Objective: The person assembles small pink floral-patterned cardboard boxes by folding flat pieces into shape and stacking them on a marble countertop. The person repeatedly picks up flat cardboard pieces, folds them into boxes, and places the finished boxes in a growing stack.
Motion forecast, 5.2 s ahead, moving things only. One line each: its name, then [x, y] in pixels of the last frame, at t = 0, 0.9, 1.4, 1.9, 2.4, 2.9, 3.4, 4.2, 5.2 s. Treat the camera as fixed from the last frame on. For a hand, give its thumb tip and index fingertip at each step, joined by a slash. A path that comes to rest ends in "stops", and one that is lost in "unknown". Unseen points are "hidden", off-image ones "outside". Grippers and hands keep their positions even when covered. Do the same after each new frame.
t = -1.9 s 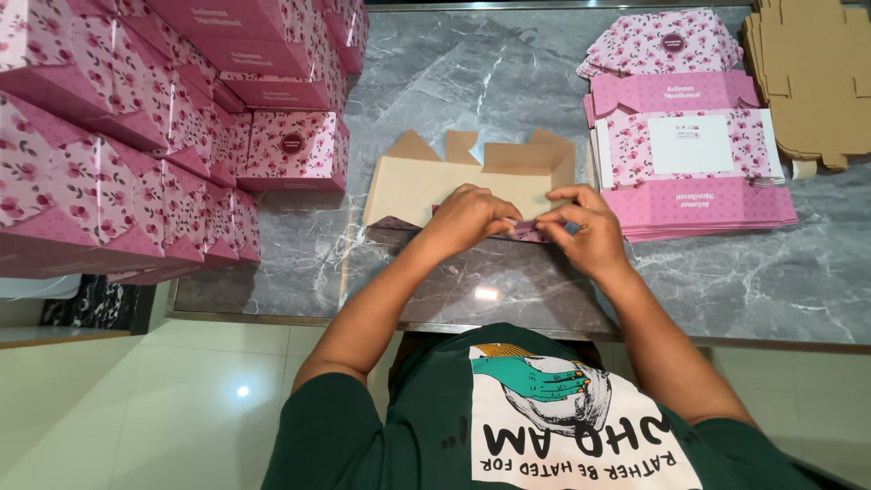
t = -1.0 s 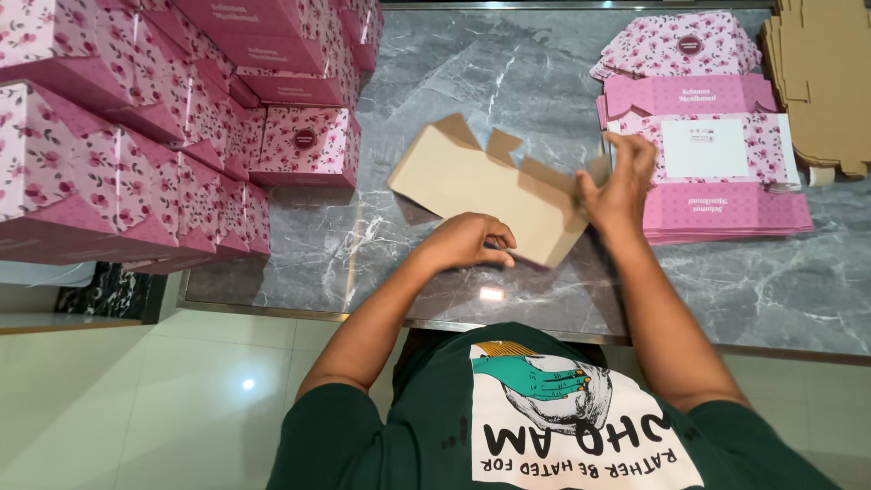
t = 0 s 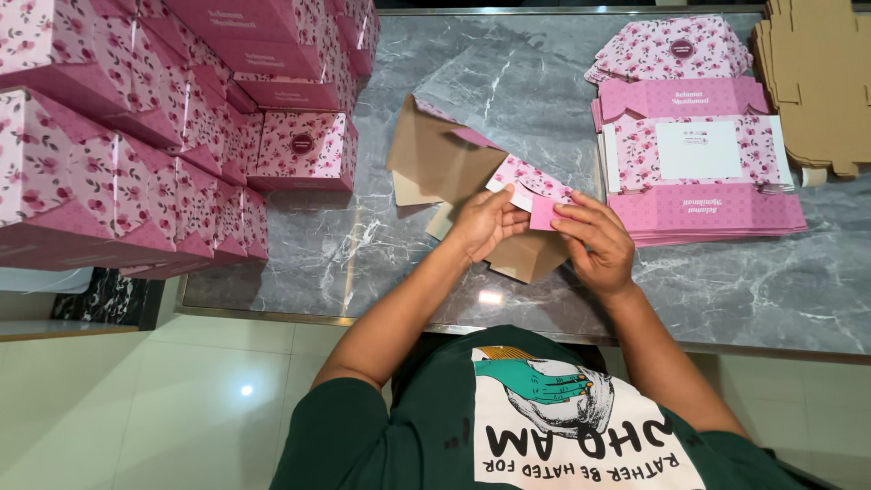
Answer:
pink floral cardboard box: [490, 188] [537, 143] [525, 167] [536, 161] [525, 151] [508, 134] [530, 155] [514, 156] [514, 159]
left hand: [510, 187]/[526, 192] [492, 208]/[501, 201] [506, 197]/[501, 181] [506, 197]/[494, 181] [518, 210]/[508, 186] [524, 215]/[507, 200] [446, 160]/[486, 139] [486, 180]/[502, 168] [494, 191]/[516, 175]
right hand: [560, 227]/[555, 221] [565, 190]/[579, 155] [559, 184]/[581, 149] [547, 184]/[559, 174] [531, 191]/[542, 181] [525, 202]/[525, 186] [533, 213]/[559, 168] [565, 173]/[563, 169] [534, 178]/[536, 171]

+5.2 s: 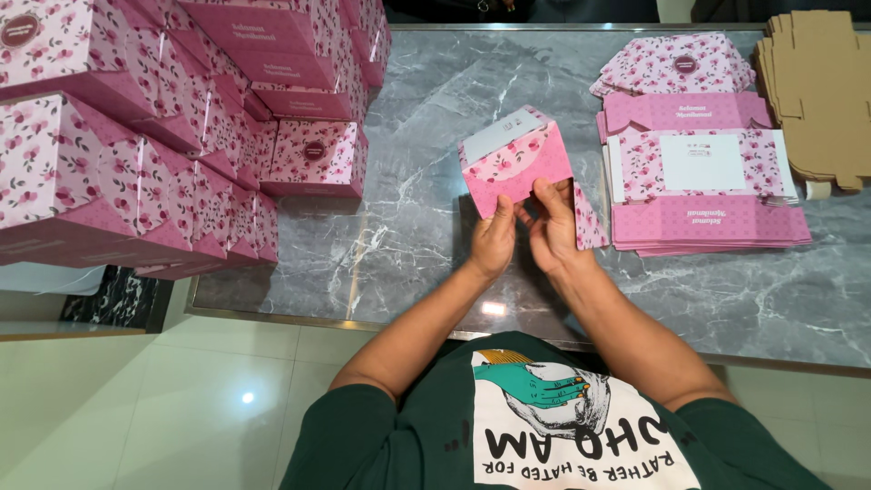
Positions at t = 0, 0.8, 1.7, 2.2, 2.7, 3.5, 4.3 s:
pink floral cardboard box: [521, 166] [490, 205] [483, 190] [485, 196] [505, 196] [472, 195] [485, 195]
left hand: [501, 197]/[523, 182] [465, 226]/[431, 148] [438, 193]/[439, 181] [437, 196]/[442, 197] [465, 214]/[453, 176] [446, 230]/[428, 176] [450, 222]/[439, 161]
right hand: [541, 185]/[543, 178] [532, 240]/[524, 232] [521, 204]/[535, 169] [519, 206]/[531, 178] [535, 217]/[552, 182] [516, 237]/[537, 203] [525, 216]/[532, 184]

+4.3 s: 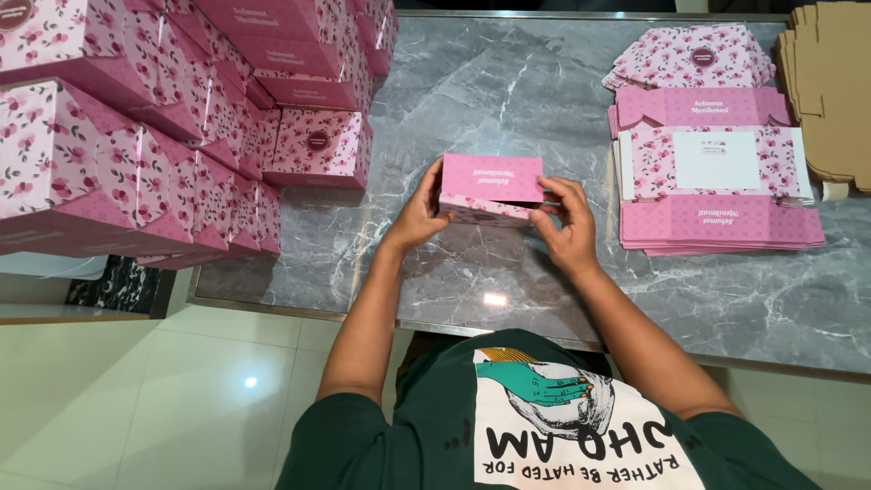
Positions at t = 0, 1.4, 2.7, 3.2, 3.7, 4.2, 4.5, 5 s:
pink floral cardboard box: [491, 189] [451, 203] [307, 115] [304, 122] stops
pink floral cardboard box: [713, 139] [713, 139] [713, 139] [713, 139] [722, 141] [816, 97] [606, 120] [516, 163]
left hand: [456, 215]/[445, 154] [407, 169]/[408, 159] [365, 158]/[314, 130] [505, 195]/[495, 148] [530, 209]/[529, 162] [517, 207]/[512, 158] [521, 244]/[520, 182] [488, 251]/[491, 242]
right hand: [532, 212]/[540, 179] [488, 226]/[504, 164] [502, 190]/[496, 170] [625, 249]/[634, 207] [651, 218]/[658, 218] outside [731, 172]/[719, 151] [622, 224]/[615, 221]

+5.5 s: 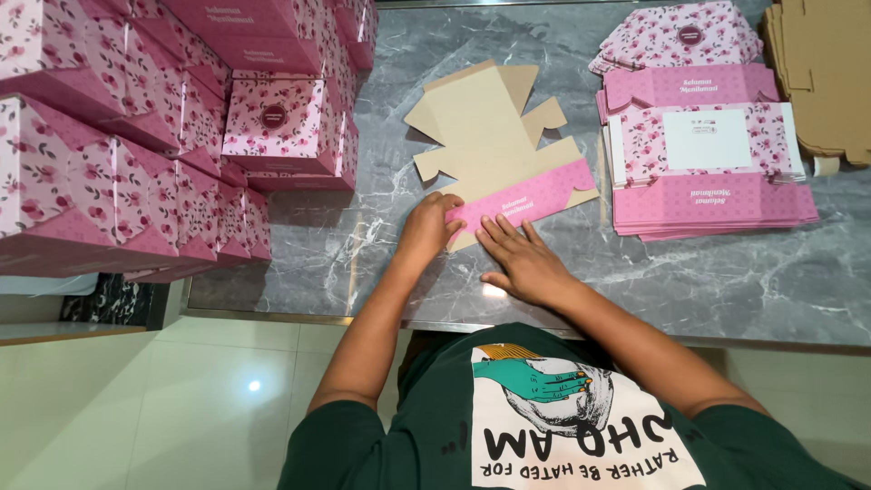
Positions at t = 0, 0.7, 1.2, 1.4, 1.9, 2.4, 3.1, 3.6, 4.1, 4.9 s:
pink floral cardboard box: [497, 157] [499, 168] [500, 166] [491, 173] [499, 168] [506, 171] [509, 192] stops
left hand: [464, 223]/[459, 204] [442, 259]/[456, 254] [447, 242]/[449, 209] [439, 234]/[395, 206] [431, 213]/[446, 186] [530, 247]/[506, 198] [427, 189]/[413, 166] [441, 120]/[453, 96] [470, 143]/[481, 133] [477, 239]/[488, 222]
right hand: [483, 279]/[481, 230] [642, 175]/[631, 152] [494, 224]/[498, 184] [475, 256]/[473, 213] [484, 240]/[480, 204] [603, 172]/[624, 155] [496, 157]/[511, 115] [494, 166]/[506, 123] [594, 141]/[597, 117] [549, 310]/[537, 271]

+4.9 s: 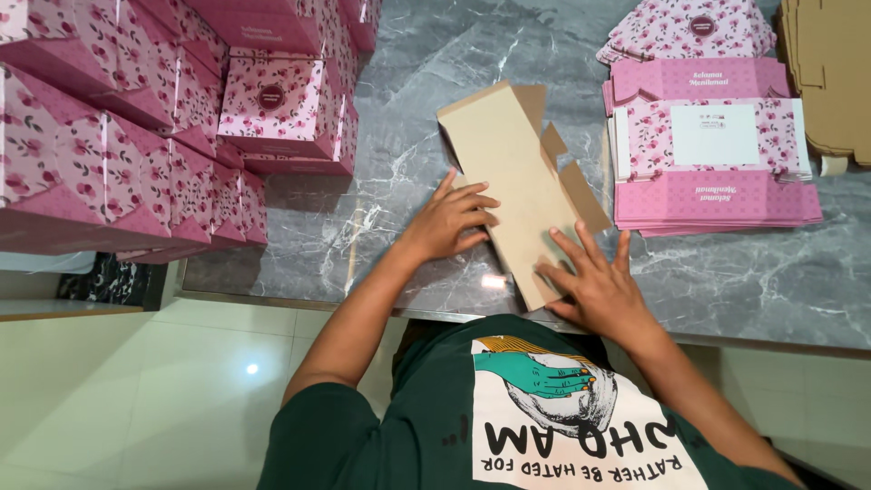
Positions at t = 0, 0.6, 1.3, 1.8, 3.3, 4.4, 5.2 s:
pink floral cardboard box: [520, 191] [485, 177] [483, 174] [479, 190] [518, 103] [548, 137] [569, 133]
left hand: [482, 235]/[493, 218] [502, 202]/[503, 196] [512, 214]/[512, 211] [507, 231]/[516, 220] [527, 184]/[528, 181] [529, 193]/[516, 175] [492, 163]/[509, 125]
right hand: [552, 309]/[542, 269] [568, 222]/[573, 215] [554, 209]/[559, 199] [568, 168]/[562, 158] [563, 188]/[563, 159] [564, 168]/[571, 167] [547, 188]/[547, 171]

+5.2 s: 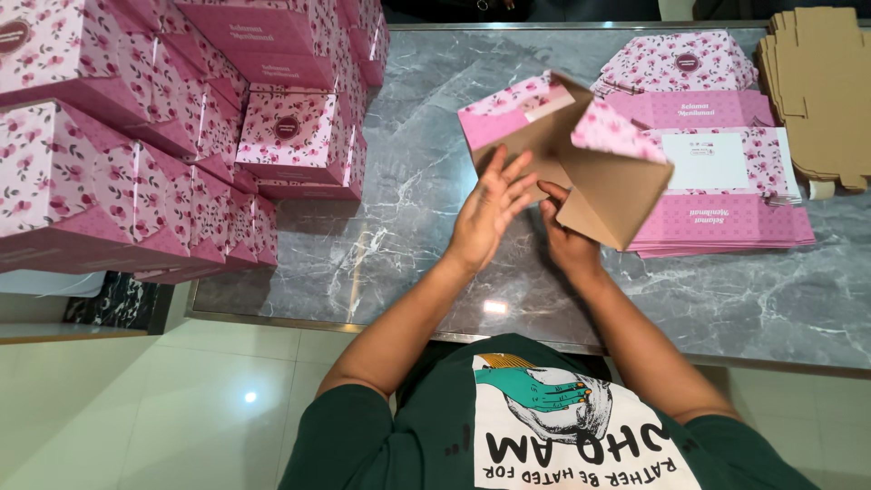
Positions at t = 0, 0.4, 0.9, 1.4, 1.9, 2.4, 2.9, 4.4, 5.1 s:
pink floral cardboard box: [565, 152] [534, 169] [517, 153] [529, 152] [521, 155] [514, 168] [496, 219] [506, 216] [521, 206]
left hand: [492, 178]/[507, 144] [468, 169]/[487, 156] [482, 176]/[489, 170] [498, 185]/[506, 173] [507, 199]/[520, 193] [456, 223]/[440, 186] [461, 238]/[443, 178] [461, 216]/[466, 209] [493, 249]/[469, 181]
right hand: [544, 204]/[544, 188] [528, 227]/[536, 203] [597, 194]/[563, 162] [564, 179]/[573, 179] [549, 181]/[555, 188] [536, 182]/[520, 162] [540, 227]/[532, 207] [534, 218]/[558, 178] [560, 220]/[576, 178]

